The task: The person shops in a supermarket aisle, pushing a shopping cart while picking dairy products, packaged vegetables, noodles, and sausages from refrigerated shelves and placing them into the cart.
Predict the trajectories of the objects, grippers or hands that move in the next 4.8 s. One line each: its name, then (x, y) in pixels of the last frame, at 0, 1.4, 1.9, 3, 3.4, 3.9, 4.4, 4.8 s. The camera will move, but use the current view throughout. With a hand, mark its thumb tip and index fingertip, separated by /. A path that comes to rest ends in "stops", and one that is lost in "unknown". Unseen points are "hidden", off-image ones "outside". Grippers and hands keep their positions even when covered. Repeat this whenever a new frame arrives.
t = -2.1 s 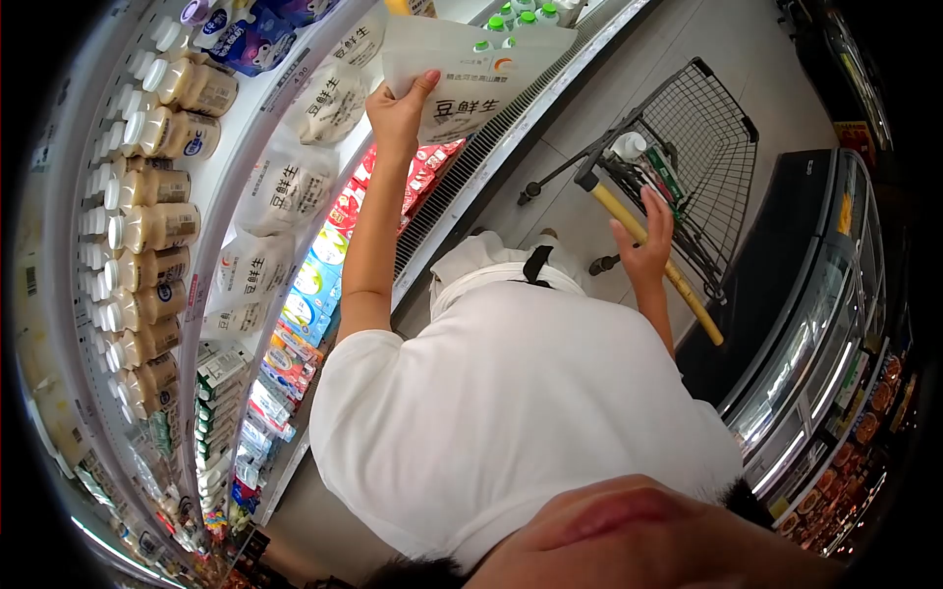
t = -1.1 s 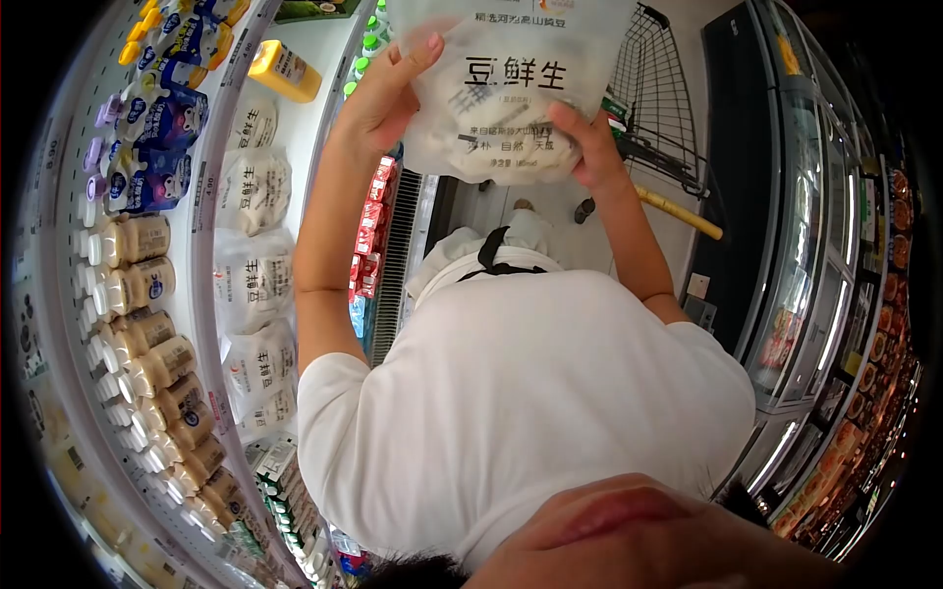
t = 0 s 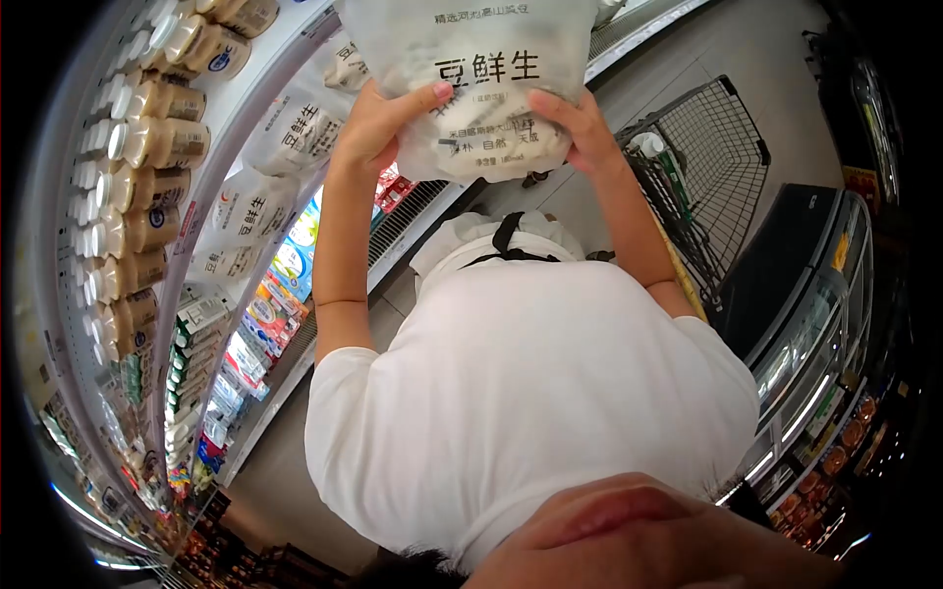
wire shopping cart with yellow handle: (695, 184) (695, 184) (695, 184) (695, 184) (695, 184) (745, 157) (766, 133) (791, 112)
translucent white bag of soy milk pouches: (480, 71) (326, 158) (711, 120) (695, 183) (708, 182) (747, 93) stops
left hand: (448, 86)/(445, 63) (302, 191)/(298, 164) (695, 111)/(692, 90) (694, 160)/(694, 160) (703, 176)/(710, 165) (669, 181)/(653, 179) (717, 133)/(703, 132) (757, 91)/(745, 91)
right hand: (534, 96)/(515, 76) (369, 144)/(363, 131) (737, 154)/(723, 133) (712, 203)/(713, 194) (717, 207)/(724, 194) (709, 263)/(705, 274) (758, 213)/(753, 228) (791, 160)/(788, 175)

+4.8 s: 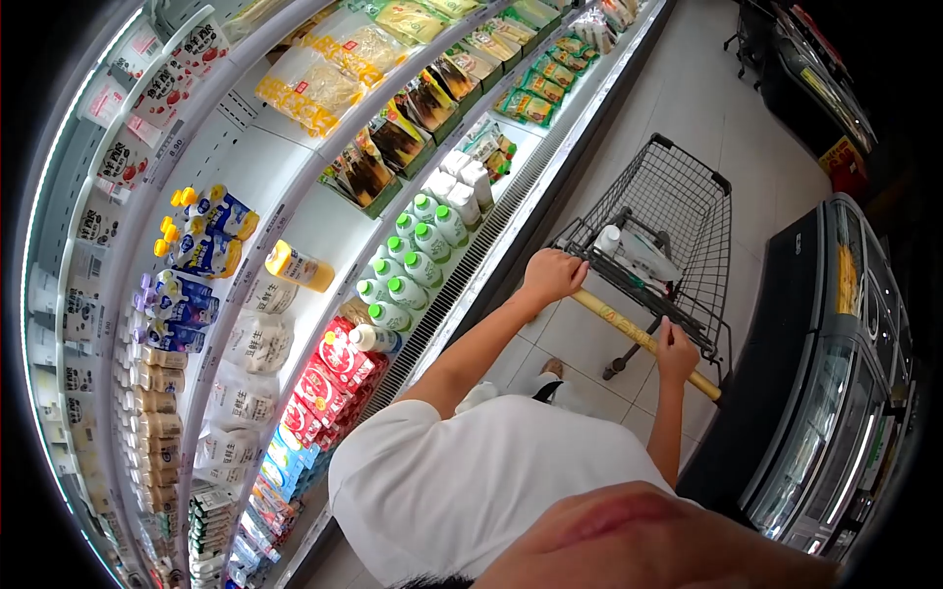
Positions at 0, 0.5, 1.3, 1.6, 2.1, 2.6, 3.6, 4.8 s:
wire shopping cart with yellow handle: (656, 247) (680, 192) (679, 155) (684, 164) stops
green and yellow pack of bamboo shoots: (424, 103) (424, 103) (424, 103) (424, 103) (428, 131) (438, 128) (454, 131) (547, 101)
left hand: (585, 265)/(570, 276) (634, 188)/(622, 195) (559, 144)/(549, 117) (445, 121)/(422, 119) (426, 114)/(410, 117) (431, 104)/(429, 109) (469, 121)/(456, 125) (537, 101)/(531, 99)
right hand: (667, 320)/(669, 339) (708, 224)/(709, 241) (709, 163)/(705, 170) (542, 82)/(538, 82) (435, 98)/(439, 93) (443, 89)/(445, 95) (483, 95)/(473, 101) (573, 89)/(565, 90)

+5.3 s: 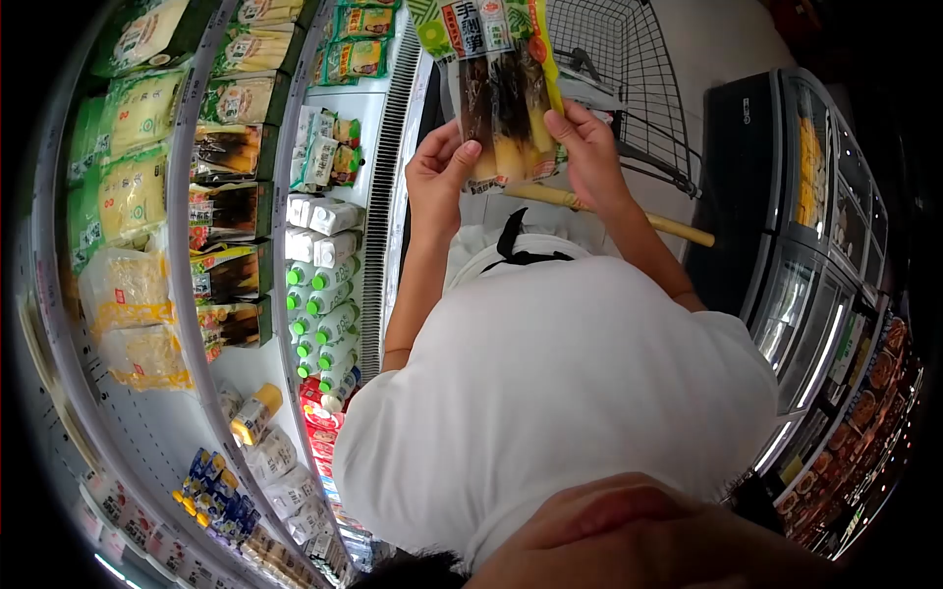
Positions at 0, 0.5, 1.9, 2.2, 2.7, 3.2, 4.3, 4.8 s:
wire shopping cart with yellow handle: (607, 96) (607, 96) (607, 96) (607, 96) (590, 74) (608, 35) outside outside
green and yellow pack of bamboo shoots: (498, 85) (642, 50) (566, 59) (581, 49) (581, 49) (581, 49) hidden hidden
left hand: (474, 142)/(465, 118) (605, 87)/(596, 70) (562, 76)/(554, 65) (539, 122)/(537, 106) (536, 136)/(529, 135) (554, 62)/(534, 72) outside outside
right hand: (550, 113)/(535, 95) (660, 83)/(648, 70) (589, 72)/(580, 62) (667, 120)/(664, 105) (660, 184)/(660, 202) (670, 118)/(674, 134) outside outside

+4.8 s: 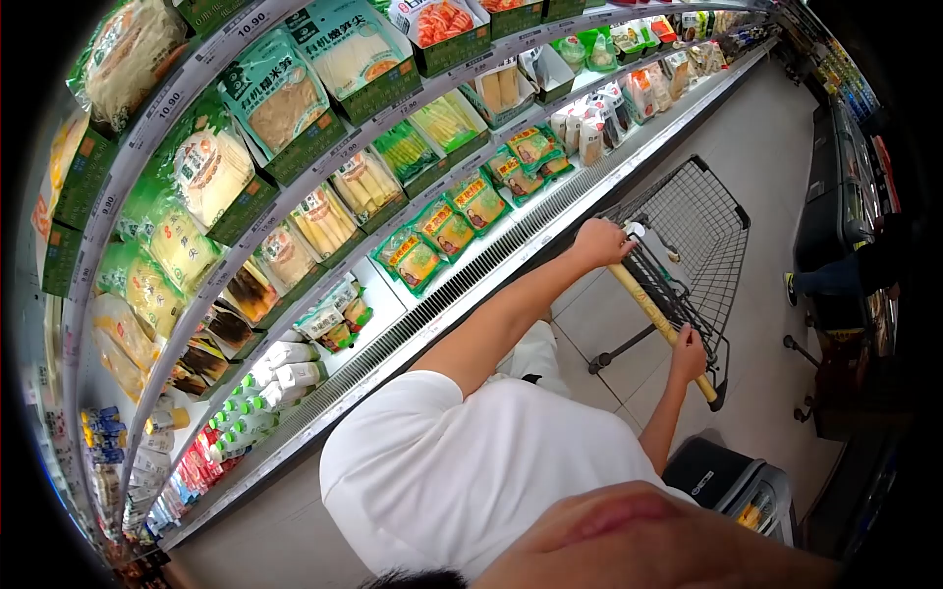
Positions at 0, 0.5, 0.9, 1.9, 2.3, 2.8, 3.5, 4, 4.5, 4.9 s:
wire shopping cart with yellow handle: (681, 262) (701, 238) stops
green and white pouch of cabbage kimchi: (436, 18) (436, 18) (423, 11) (482, 21) (589, 85) (677, 117) (733, 150) (736, 151) stops
left hand: (632, 247)/(613, 246) (554, 102)/(534, 74) (426, 27)/(375, 12) (466, 24)/(462, 19) (567, 75)/(569, 73) (656, 100)/(659, 100) (719, 131)/(719, 132) (720, 133)/(720, 132) (719, 134)/(719, 131) (727, 139)/(726, 137)
right hand: (687, 327)/(685, 337) (606, 93)/(600, 84) (451, 4)/outside (518, 2)/outside (634, 92)/(626, 84) (715, 133)/(708, 123) (763, 168)/(757, 160) stops

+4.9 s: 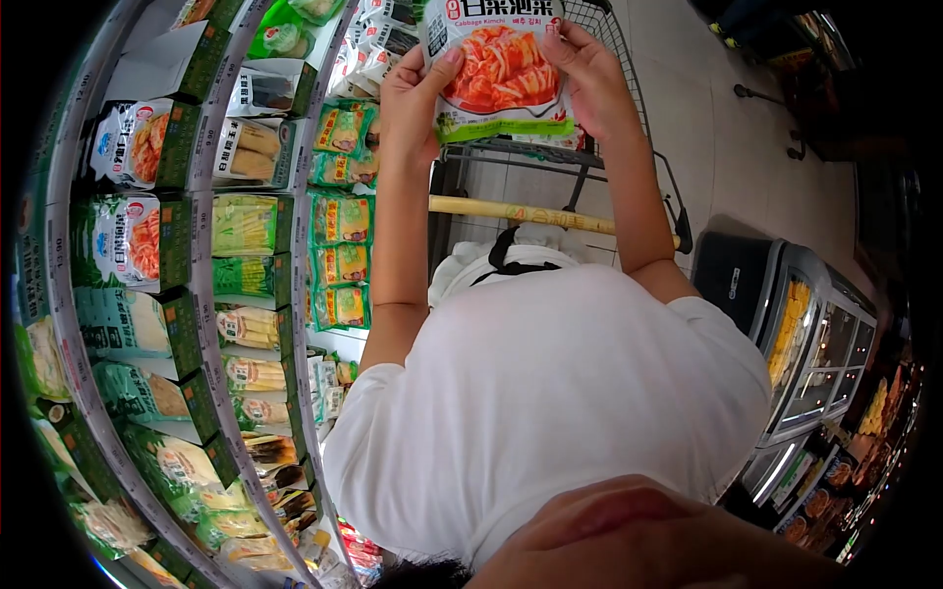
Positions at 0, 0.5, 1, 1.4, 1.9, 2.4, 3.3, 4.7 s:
green and white pouch of cabbage kimchi: (498, 52) (552, 71) (546, 119) (546, 142) (529, 141) hidden hidden hidden
left hand: (455, 53)/(458, 41) (528, 69)/(524, 62) (526, 121)/(528, 112) (528, 139)/(523, 136) (395, 141)/(393, 127) (301, 289)/(299, 278) (236, 166)/(227, 170) (213, 197)/(214, 197)
right hand: (547, 38)/(532, 26) (565, 83)/(568, 72) (562, 125)/(554, 109) (583, 143)/(558, 134) (454, 95)/(439, 84) (253, 168)/(251, 139) (244, 154)/(239, 137) (231, 144)/(226, 139)

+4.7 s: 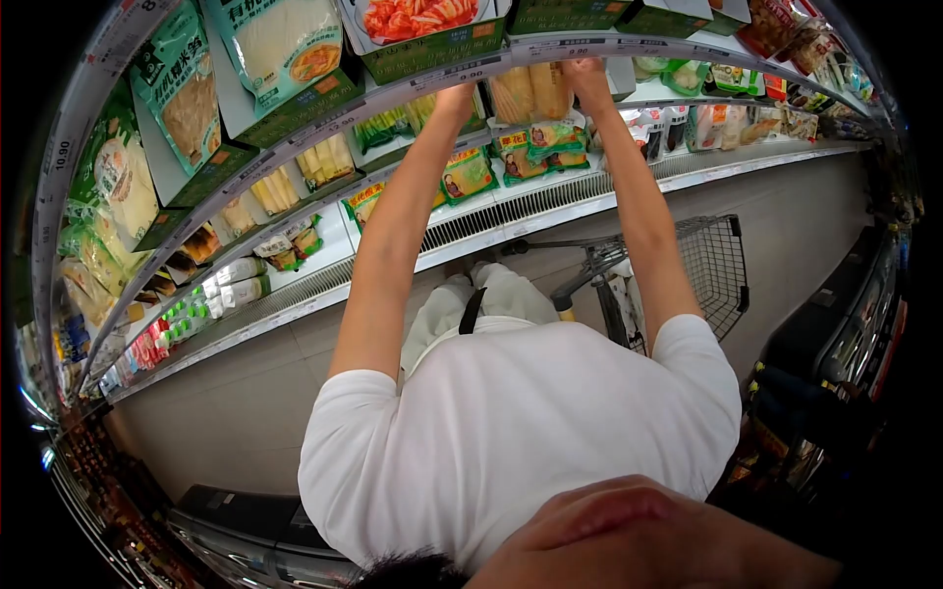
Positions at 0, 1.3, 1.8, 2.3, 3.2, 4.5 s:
clear and white pack of corn cobs: (526, 88) (415, 250) (426, 253) (431, 250) (500, 272) (746, 381)
left hand: (478, 54)/(474, 52) (380, 285)/(373, 257) (410, 317)/(388, 260) (367, 312)/(365, 217) (553, 285)/(554, 319) (745, 304)/(738, 309)
right hand: (552, 62)/(553, 50) (436, 253)/(424, 209) (454, 275)/(444, 230) (445, 348)/(480, 248) (605, 337)/(602, 306) (771, 398)/(776, 401)

